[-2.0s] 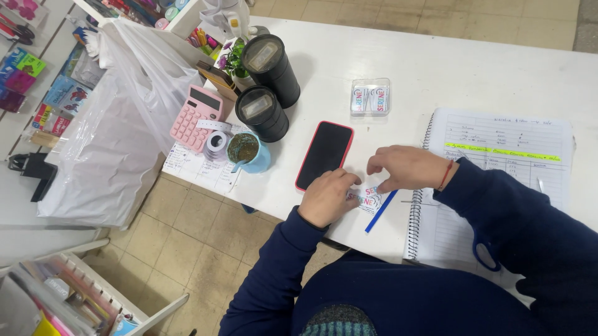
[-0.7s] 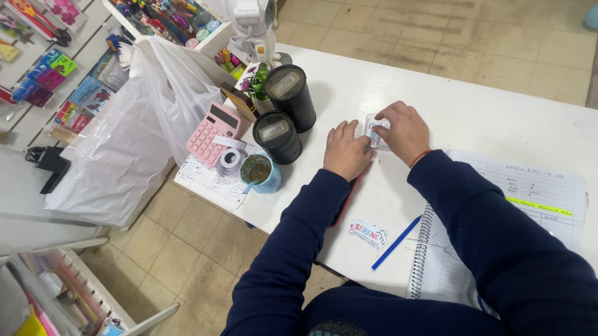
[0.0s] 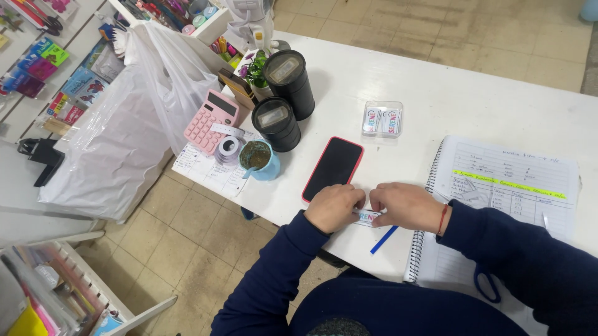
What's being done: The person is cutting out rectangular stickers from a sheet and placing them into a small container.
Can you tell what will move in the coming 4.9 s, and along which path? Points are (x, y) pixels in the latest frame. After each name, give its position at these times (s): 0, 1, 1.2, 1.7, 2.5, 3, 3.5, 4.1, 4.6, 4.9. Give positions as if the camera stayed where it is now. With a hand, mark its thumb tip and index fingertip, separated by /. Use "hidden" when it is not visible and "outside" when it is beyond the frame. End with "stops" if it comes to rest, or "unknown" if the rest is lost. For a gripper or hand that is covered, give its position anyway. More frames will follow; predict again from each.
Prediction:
white SERENE sticker: (366, 217) (393, 111) (388, 114) (390, 117) stops
white SERENE sticker: hidden (371, 200) (371, 200) (371, 200) (373, 204) (367, 202) (375, 117) stops
left hand: (356, 217)/(356, 208) (384, 138)/(378, 118) (392, 137)/(380, 121) (397, 138)/(380, 120) (359, 208)/(357, 198) (357, 209)/(356, 201) (366, 144)/(357, 135) (377, 138)/(369, 119) (359, 175)/(350, 165) (363, 195)/(354, 187)
right hand: (375, 226)/(382, 213) (400, 98)/(401, 91) (392, 107)/(393, 103) (397, 107)/(392, 97) (382, 214)/(380, 196) (376, 202)/(379, 194) (383, 114)/(382, 109) (372, 105)/(374, 99) (369, 178)/(367, 167) (369, 191)/(372, 181)

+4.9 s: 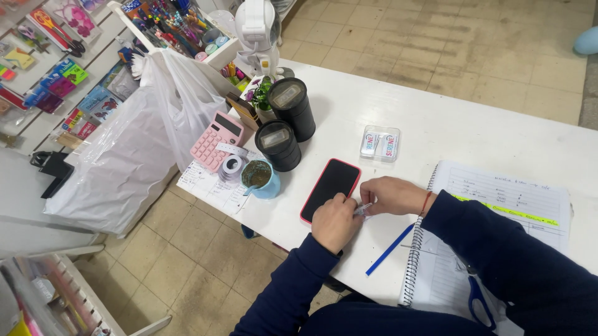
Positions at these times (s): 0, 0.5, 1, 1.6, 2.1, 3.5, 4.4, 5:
white SERENE sticker: (362, 209) (379, 141) (388, 143) (392, 144) (392, 144) (392, 144) hidden hidden
white SERENE sticker: hidden (361, 208) (361, 205) (362, 202) (363, 199) (372, 139) stops
white SERENE sticker: hidden hidden hidden hidden hidden (358, 198) (385, 137) (387, 143)
left hand: (360, 219)/(351, 212) (378, 158)/(369, 147) (395, 167)/(383, 152) (356, 190)/(353, 187) (361, 204)/(356, 197) (353, 162)/(355, 149) (374, 160)/(371, 150) (385, 164)/(378, 154)
right hand: (366, 217)/(369, 206) (387, 136)/(386, 131) (393, 138)/(394, 132) (364, 207)/(363, 192) (367, 204)/(371, 198) (368, 189)/(365, 179) (390, 126)/(385, 123) (388, 135)/(388, 131)

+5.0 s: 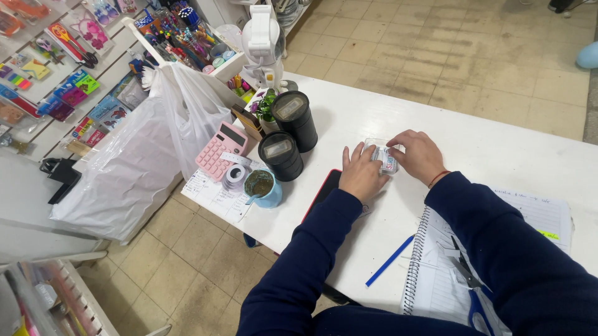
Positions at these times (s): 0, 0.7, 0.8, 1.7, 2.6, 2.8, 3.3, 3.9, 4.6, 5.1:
small clear plastic container: (381, 156) (381, 156) (381, 156) (381, 156) (384, 153) (385, 152) (372, 137) (337, 107) (326, 101) (326, 101)
white SERENE sticker: (362, 209) (363, 209) (365, 208) (373, 151) (374, 154) (374, 154) hidden hidden hidden hidden
left hand: (387, 179)/(379, 168) (363, 217)/(357, 208) (362, 214)/(357, 205) (375, 180)/(371, 159) (375, 177)/(368, 162) (373, 176)/(366, 164) (364, 157)/(362, 156) (354, 130)/(337, 110) (350, 143)/(342, 125) (380, 233)/(381, 220)
right hand: (390, 150)/(389, 146) (367, 218)/(371, 205) (367, 218)/(371, 207) (373, 145)/(374, 142) (387, 161)/(384, 163) (390, 162)/(389, 160) (383, 149)/(384, 150) (347, 115)/(348, 106) (350, 131)/(344, 114) (380, 242)/(373, 219)

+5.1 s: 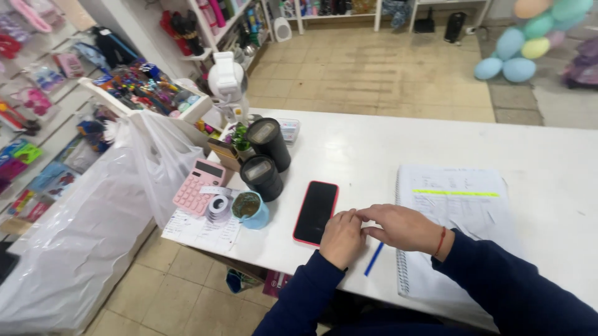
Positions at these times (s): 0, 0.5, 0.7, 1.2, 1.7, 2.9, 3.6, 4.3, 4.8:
blue-handled scissors: (452, 250) (452, 250) (452, 250) (465, 247) (469, 249) (479, 247) (475, 221) (418, 191) (384, 175)
left hand: (362, 229)/(360, 217) (371, 246)/(363, 245) (364, 236)/(356, 236) (415, 247)/(406, 235) (448, 258)/(448, 241) (432, 245)/(426, 239) (462, 233)/(458, 228) (405, 199)/(407, 195) (377, 179)/(374, 171)
right hand: (365, 231)/(354, 214) (427, 279)/(428, 258) (450, 273)/(464, 248) (456, 271)/(479, 241) (481, 262)/(489, 253) (483, 256)/(479, 246) (490, 239)/(484, 231) (471, 258)/(471, 232) (416, 238)/(412, 208)

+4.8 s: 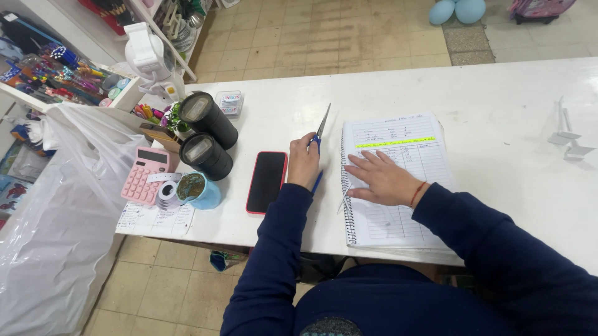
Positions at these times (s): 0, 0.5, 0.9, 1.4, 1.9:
white paper scraps: (392, 188) (389, 193) (386, 197) (385, 200) (375, 190)
left hand: (313, 143)/(312, 136) (317, 155)/(312, 139) (347, 203)/(342, 189) (373, 217)/(357, 195) (350, 174)/(359, 167)
right hand: (350, 195)/(349, 166) (346, 196)/(343, 172) (375, 177)/(384, 152) (388, 234)/(391, 176) (369, 207)/(385, 163)

